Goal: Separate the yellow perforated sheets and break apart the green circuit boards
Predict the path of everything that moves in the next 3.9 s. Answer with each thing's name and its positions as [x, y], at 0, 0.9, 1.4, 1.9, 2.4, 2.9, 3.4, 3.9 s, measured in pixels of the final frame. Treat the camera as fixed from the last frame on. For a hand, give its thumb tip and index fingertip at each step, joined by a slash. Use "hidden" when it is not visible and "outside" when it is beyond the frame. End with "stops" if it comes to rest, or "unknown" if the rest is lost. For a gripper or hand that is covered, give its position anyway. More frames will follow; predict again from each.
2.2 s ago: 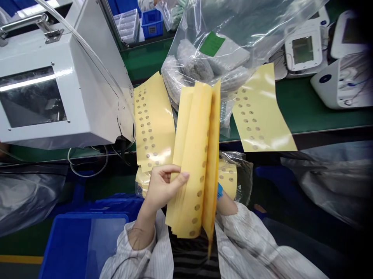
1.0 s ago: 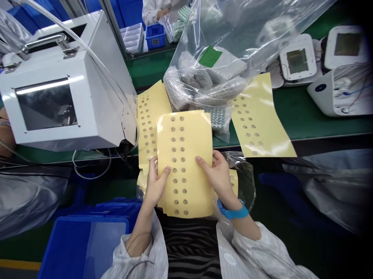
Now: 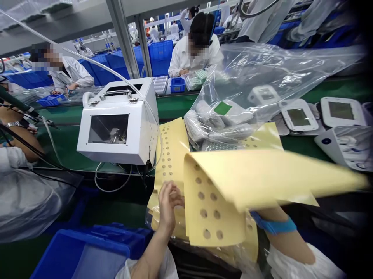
stack of yellow perforated sheets: [239, 184] [196, 150] [181, 152] [178, 153] stops
left hand: [174, 187]/[173, 189] [160, 185]/[159, 183] [164, 179]/[158, 179] [155, 178]/[158, 176] [157, 178]/[157, 175] [166, 179]/[158, 176] unknown
right hand: [234, 158]/[227, 156] [198, 137]/[202, 133] [185, 144]/[188, 140] [182, 144]/[184, 139] [183, 148]/[185, 143] [183, 151]/[187, 141] [210, 199]/[209, 174] [286, 243]/[301, 219]

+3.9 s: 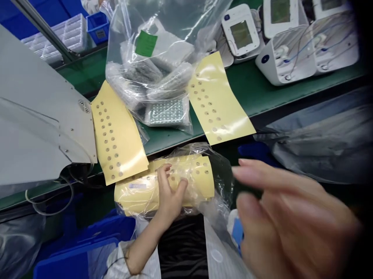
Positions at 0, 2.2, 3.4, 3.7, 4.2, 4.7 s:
right hand: [212, 217]/[215, 202] [218, 175]/[215, 170] [212, 175]/[210, 171] [220, 175]/[218, 175] [217, 175]/[211, 178] [212, 175]/[209, 172]

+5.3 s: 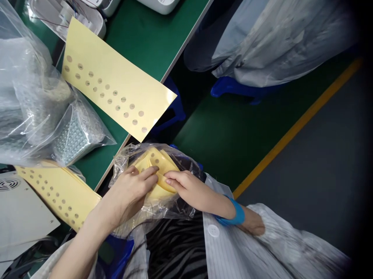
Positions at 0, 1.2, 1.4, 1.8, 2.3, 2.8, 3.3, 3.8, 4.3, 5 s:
left hand: [142, 184]/[154, 182] [144, 187]/[154, 189] [141, 187]/[157, 183] [146, 184]/[155, 182] [146, 184]/[155, 185] [147, 182]/[157, 178] [145, 182]/[163, 170] [142, 181]/[153, 176] [145, 181]/[153, 177] [147, 181]/[159, 176]
right hand: [165, 180]/[165, 191] [162, 186]/[163, 179] [164, 168]/[164, 165] [168, 164]/[164, 160] [163, 167]/[163, 161] [164, 174]/[165, 179] [171, 162]/[168, 162] [165, 166]/[164, 160] [176, 163]/[168, 162] [167, 172]/[164, 176]

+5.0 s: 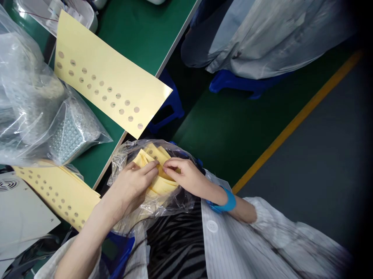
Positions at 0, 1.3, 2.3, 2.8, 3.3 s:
left hand: [145, 178]/[157, 172] [141, 182]/[152, 182] [132, 195]/[151, 191] [140, 180]/[153, 177] [144, 173]/[154, 168]
right hand: [165, 168]/[162, 172] [163, 164]/[162, 173] [160, 172]/[155, 178] [158, 164]/[168, 179] [154, 180]/[157, 178]

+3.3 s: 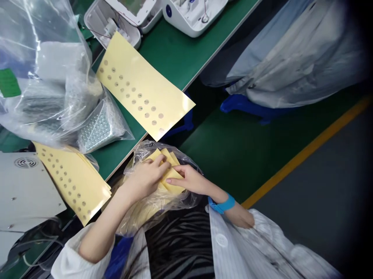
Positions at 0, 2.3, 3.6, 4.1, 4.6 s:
stack of yellow perforated sheets: [163, 174] [157, 218] [123, 200] [89, 216] [78, 215]
left hand: [158, 173]/[167, 170] [74, 246]/[101, 221] [101, 236]/[104, 226] [74, 250]/[84, 233] [89, 238]/[94, 229]
right hand: [167, 181]/[167, 180] [250, 200]/[244, 158] [137, 187]/[142, 175] [70, 186]/[90, 170] [9, 159]/[46, 168]

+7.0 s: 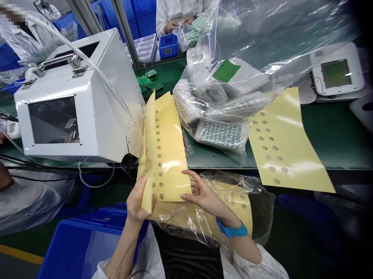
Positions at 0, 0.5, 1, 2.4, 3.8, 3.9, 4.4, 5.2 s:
right hand: [182, 194]/[182, 173] [181, 198]/[183, 176] [179, 194]/[183, 174] [181, 201]/[180, 180] [177, 198]/[177, 178] [176, 197]/[180, 170] [179, 200]/[176, 185] [177, 201]/[176, 178]

